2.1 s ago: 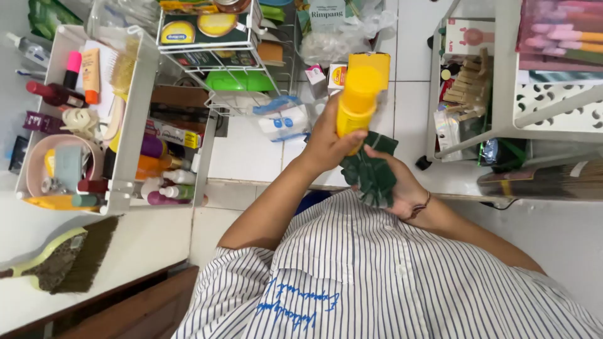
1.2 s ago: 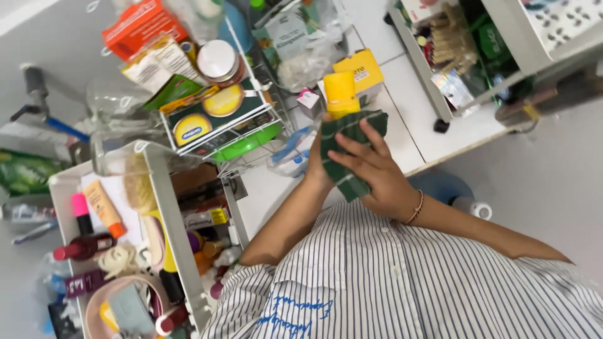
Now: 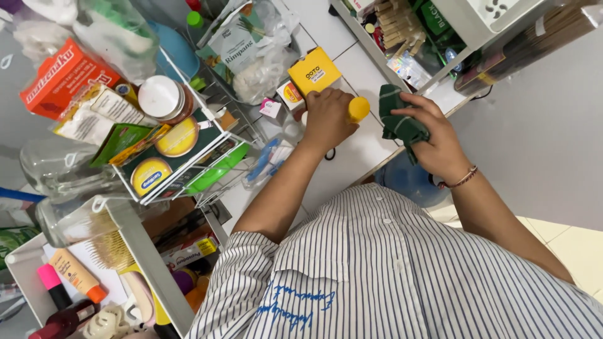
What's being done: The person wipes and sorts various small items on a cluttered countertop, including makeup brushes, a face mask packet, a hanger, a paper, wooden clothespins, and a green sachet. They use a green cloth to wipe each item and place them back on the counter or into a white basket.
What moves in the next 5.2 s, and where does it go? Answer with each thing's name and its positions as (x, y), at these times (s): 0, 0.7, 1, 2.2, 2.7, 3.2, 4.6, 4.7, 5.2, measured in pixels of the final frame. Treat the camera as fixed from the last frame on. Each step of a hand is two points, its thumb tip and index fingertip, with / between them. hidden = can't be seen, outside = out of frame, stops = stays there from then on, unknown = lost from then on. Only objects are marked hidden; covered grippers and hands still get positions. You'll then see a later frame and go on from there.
green checked cloth: (399, 121) (414, 116) (431, 114) (442, 86) (408, 98) (401, 53) (383, 78) (376, 91) (352, 119)
clear pink pouch of brushes and pens: outside outside outside outside (373, 71) (340, 110) (367, 103) (370, 109) (318, 87)
left hand: (356, 126)/(354, 101) (364, 113)/(363, 81) (386, 14)/(381, 24) (407, 38)/(388, 49) (343, 135)/(341, 124) (319, 116)/(339, 104) (345, 91)/(334, 66) (334, 111)/(339, 65) (302, 94)/(326, 61)
right hand: (409, 137)/(395, 114) (418, 125)/(410, 103) (439, 108)/(428, 85) (452, 73)/(425, 64) (388, 74)/(365, 74) (387, 84)/(390, 48) (383, 96)/(367, 76) (376, 118)/(376, 69) (356, 157)/(340, 119)

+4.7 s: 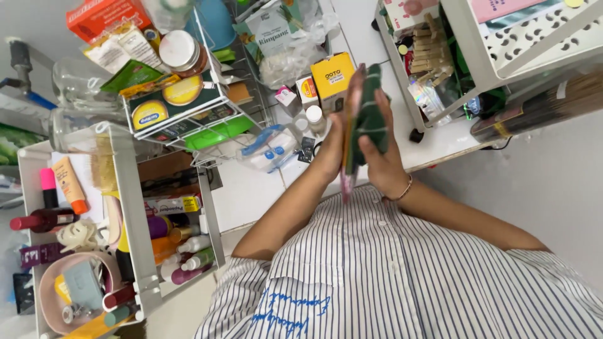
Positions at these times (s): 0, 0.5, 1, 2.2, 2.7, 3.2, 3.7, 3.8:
green checked cloth: (371, 115) (343, 134) (368, 150) (395, 86) (320, 151) (354, 127) (573, 105) (597, 104)
clear pink pouch of brushes and pens: (352, 130) (319, 95) (326, 107) (295, 160) (247, 205) (259, 190) (277, 181) (277, 181)
left hand: (329, 122)/(348, 81) (306, 98)/(338, 74) (307, 110)/(334, 76) (297, 176)/(286, 160) (244, 209)/(241, 205) (256, 192)/(225, 185) (407, 80)/(402, 41) (424, 70)/(425, 28)
right hand: (363, 140)/(378, 96) (337, 169)/(332, 131) (356, 146)/(352, 128) (404, 67)/(391, 62) (320, 140)/(312, 136) (358, 118)/(349, 117) outside/(561, 81) outside/(582, 81)

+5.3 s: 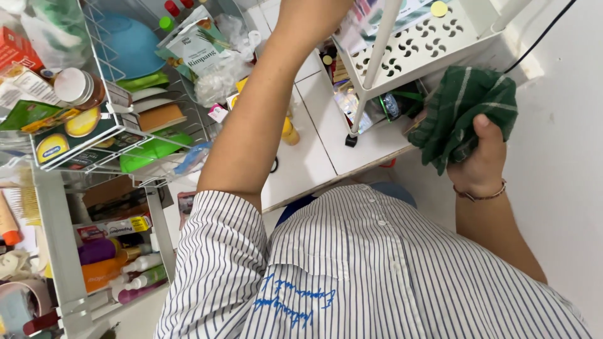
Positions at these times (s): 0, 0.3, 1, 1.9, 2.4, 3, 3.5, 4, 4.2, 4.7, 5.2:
green checked cloth: (464, 113) (447, 118) (275, 164) (265, 136) (266, 131) (287, 194) (285, 204) (281, 197) (291, 194) (355, 172) (481, 133)
pink face mask packet: hidden hidden (277, 114) (280, 136) (277, 138) (262, 143) (260, 172) (275, 194) (284, 178) stops
right hand: (483, 118)/(444, 97) (457, 126)/(441, 98) (273, 196)/(251, 158) (266, 162)/(257, 130) (283, 149)/(253, 130) (280, 176)/(283, 177) (273, 185)/(281, 191) (270, 174)/(277, 187) (279, 172)/(286, 184) (387, 133)/(366, 157) (547, 89)/(500, 122)

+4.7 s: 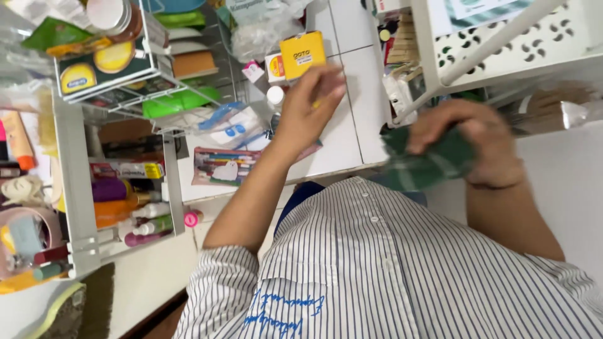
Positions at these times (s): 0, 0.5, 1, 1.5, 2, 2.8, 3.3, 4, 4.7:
green checked cloth: (424, 158) (553, 145) (531, 147) (506, 144) (451, 155) (263, 135) (324, 107) (346, 167) (338, 159)
teal card with white back: (481, 11) (481, 11) (481, 11) (481, 11) (388, 0) (277, 100) (316, 124) (332, 128) (322, 122)
left hand: (341, 93)/(336, 73) (460, 5)/outside (454, 15)/outside unknown
right hand: (481, 123)/(438, 144) outside/(581, 137) outside/(552, 133) (571, 99)/(524, 128) (503, 115)/(456, 135) (268, 171)/(242, 145) (312, 100)/(305, 84) (366, 113)/(324, 109) (328, 121)/(319, 109)

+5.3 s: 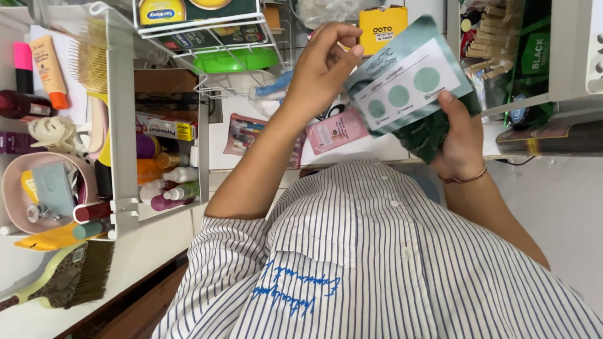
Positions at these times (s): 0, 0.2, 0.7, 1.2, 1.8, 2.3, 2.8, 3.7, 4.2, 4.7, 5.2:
green checked cloth: (429, 132) (435, 129) (439, 127) (414, 104) (438, 81) (400, 121) (372, 119) outside outside outside (488, 113)
teal card with white back: (408, 78) (415, 71) (420, 68) (377, 87) (379, 111) (304, 150) (287, 146) hidden hidden (307, 144) (307, 144)
small teal lighter: hidden hidden hidden hidden hidden hidden hidden hidden hidden outside (482, 109)
left hand: (360, 54)/(359, 39) (361, 64)/(362, 48) (367, 81)/(379, 63) (348, 81)/(364, 52) (347, 99)/(362, 89) (287, 137)/(287, 133) (268, 134)/(253, 126) unknown
right hand: (444, 91)/(421, 72) (457, 84)/(429, 65) (448, 90)/(436, 67) (401, 117)/(407, 88) (425, 84)/(435, 62) (399, 123)/(402, 104) (371, 125)/(370, 104) outside outside outside (467, 124)/(477, 102)

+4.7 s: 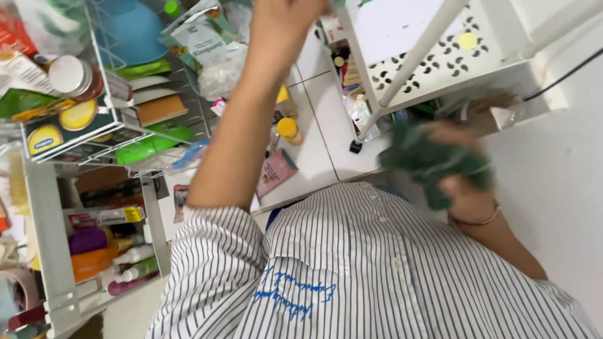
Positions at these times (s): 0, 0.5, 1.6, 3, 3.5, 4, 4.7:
green checked cloth: (433, 160) (330, 147) (322, 165) (386, 180) (353, 145) (295, 154) (285, 167)
small teal lighter: (336, 6) (327, 144) (296, 168) (294, 164) (294, 164) hidden hidden
black USB cable: hidden hidden hidden hidden (292, 87) (275, 110) (254, 137)
left hand: (330, 11)/outside (319, 170)/(319, 149) (287, 177)/(289, 166) unknown
right hand: (447, 177)/(432, 138) (313, 162)/(322, 139) (310, 167)/(314, 159) (378, 193)/(367, 178) (339, 157)/(342, 133) (278, 163)/(286, 146) (269, 172)/(275, 138)

